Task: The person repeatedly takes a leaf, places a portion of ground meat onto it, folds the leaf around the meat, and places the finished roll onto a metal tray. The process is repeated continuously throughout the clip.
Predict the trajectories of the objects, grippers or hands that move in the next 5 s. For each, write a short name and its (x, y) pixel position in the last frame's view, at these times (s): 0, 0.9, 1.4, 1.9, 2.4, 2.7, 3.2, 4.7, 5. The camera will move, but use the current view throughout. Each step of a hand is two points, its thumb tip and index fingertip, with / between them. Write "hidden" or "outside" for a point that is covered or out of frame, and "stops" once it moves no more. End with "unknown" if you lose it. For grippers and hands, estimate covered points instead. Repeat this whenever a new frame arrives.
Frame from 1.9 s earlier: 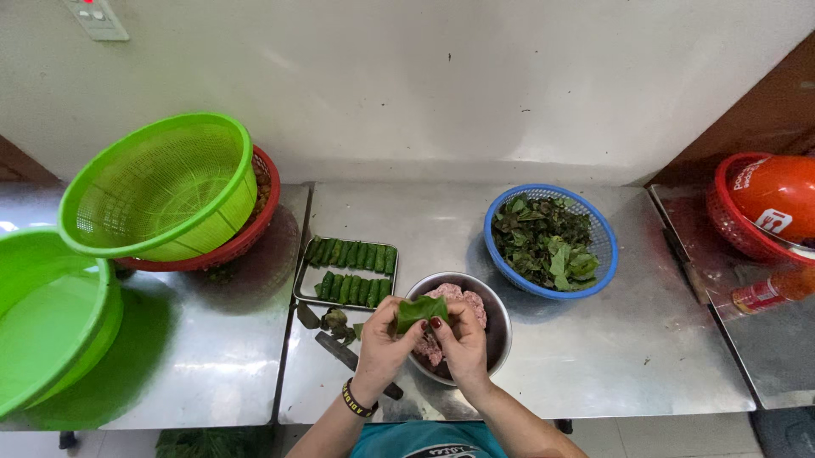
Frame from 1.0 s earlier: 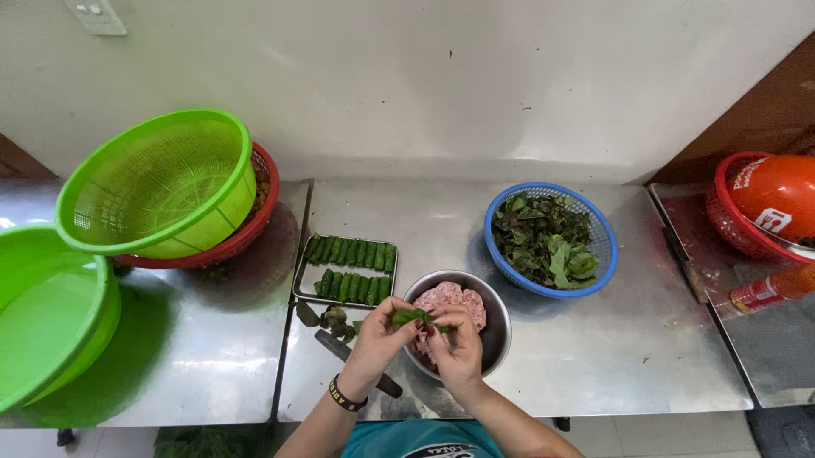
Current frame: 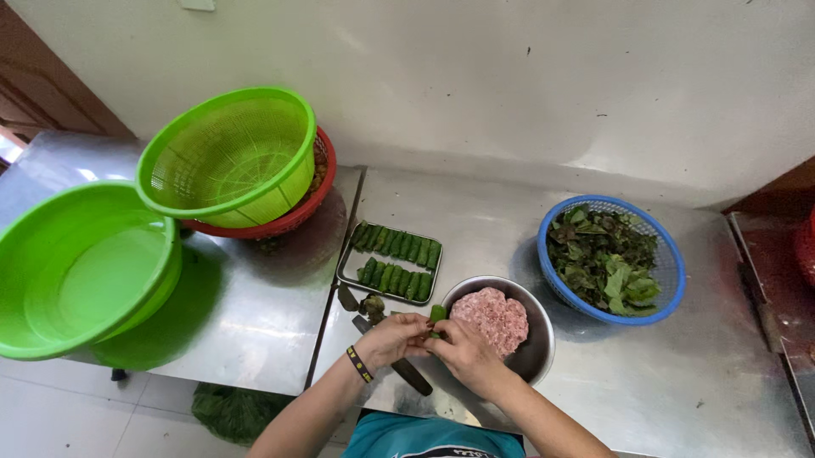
green leaf roll with meat filling: (437, 317) hidden hidden hidden (357, 268) stops
large green wrapping leaf: (616, 282) (616, 282) (616, 282) (616, 282) (616, 280) (624, 275) (525, 312) (479, 286) (478, 291)
left hand: (426, 321)/(433, 324) (353, 264)/(358, 261) (364, 275)/(368, 258) (375, 281)/(369, 259) (410, 281)/(409, 263) (436, 281)/(439, 264) (493, 298)/(494, 290) (451, 273)/(459, 268) (451, 283)/(455, 269)
right hand: (437, 355)/(426, 342) (442, 352)/(434, 338) (441, 347)/(434, 333) (596, 294)/(606, 289) (586, 294)/(601, 289) (588, 269)/(597, 263) (508, 305)/(518, 285) (597, 269)/(610, 270) (603, 257)/(608, 258)

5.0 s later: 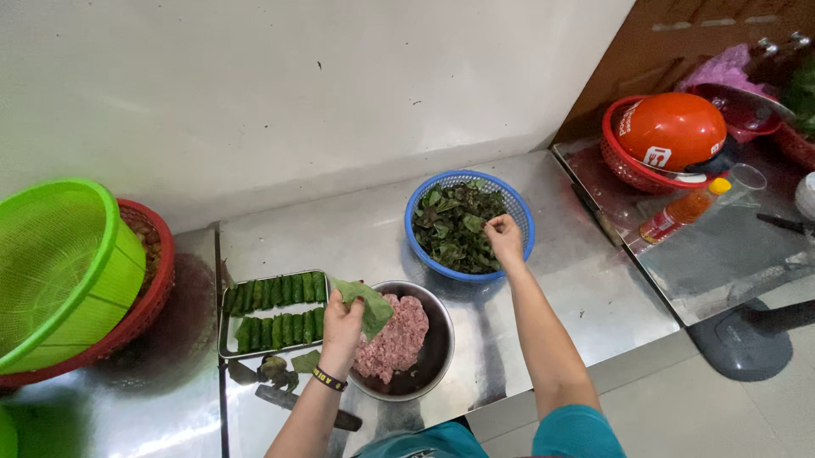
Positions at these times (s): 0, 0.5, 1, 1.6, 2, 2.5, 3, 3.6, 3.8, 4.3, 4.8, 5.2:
large green wrapping leaf: (367, 305) (382, 303) (359, 314) (360, 323) (366, 327) (320, 333) (321, 336) (330, 335) (331, 333) (333, 331) (339, 329) (365, 328)
small portion of pink ground meat: hidden hidden hidden hidden hidden hidden hidden hidden hidden hidden (397, 296) (419, 284)
left hand: (361, 299)/(360, 284) (381, 299)/(383, 286) (374, 313)/(374, 299) (356, 309)/(365, 305) (364, 313)/(362, 303) (321, 326)/(321, 317) (322, 330)/(323, 321) (333, 328)/(335, 321) (334, 327)/(336, 320) (334, 326)/(336, 319) (341, 321)/(343, 316) (366, 319)/(367, 311)
right hand: (481, 219)/(485, 218) (411, 300)/(412, 277) (384, 327)/(384, 283) (387, 323)/(388, 290) (381, 323)/(379, 305) (432, 310)/(426, 300) (380, 354)/(371, 339) (381, 347)/(376, 334) (399, 318)/(395, 308) (408, 325)/(402, 304) (399, 306)/(396, 296) (418, 288)/(414, 279)

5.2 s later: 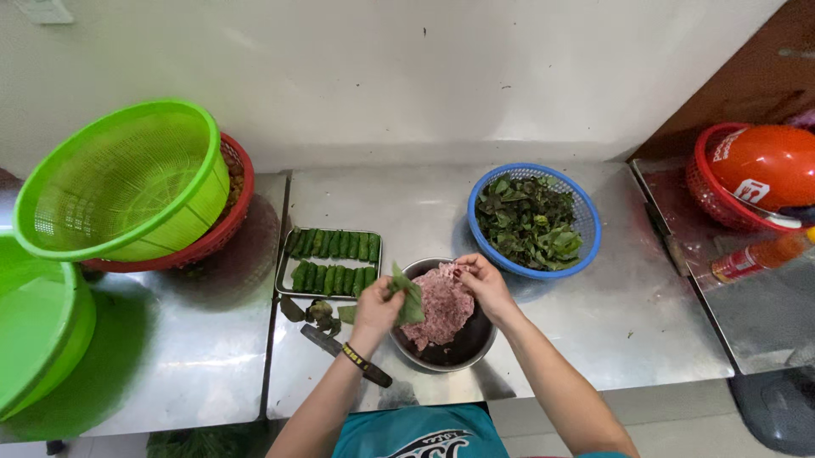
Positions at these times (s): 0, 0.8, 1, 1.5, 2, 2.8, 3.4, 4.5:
large green wrapping leaf: (406, 298) (422, 323) (423, 326) (419, 323) (418, 324) (414, 326) (421, 333) (413, 350)
small portion of pink ground meat: (460, 271) (424, 299) (424, 300) (426, 295) (415, 298) (415, 299) (418, 306) (425, 317)
left hand: (402, 292)/(405, 285) (418, 301)/(428, 298) (417, 304)/(430, 300) (414, 303)/(425, 290) (426, 304)/(428, 293) (419, 308)/(422, 293) (423, 315)/(432, 302) (422, 327)/(434, 314)
right hand: (458, 275)/(456, 265) (437, 302)/(431, 290) (436, 306)/(426, 289) (441, 308)/(438, 288) (433, 313)/(430, 293) (448, 310)/(440, 288) (439, 320)/(431, 303) (436, 331)/(423, 308)

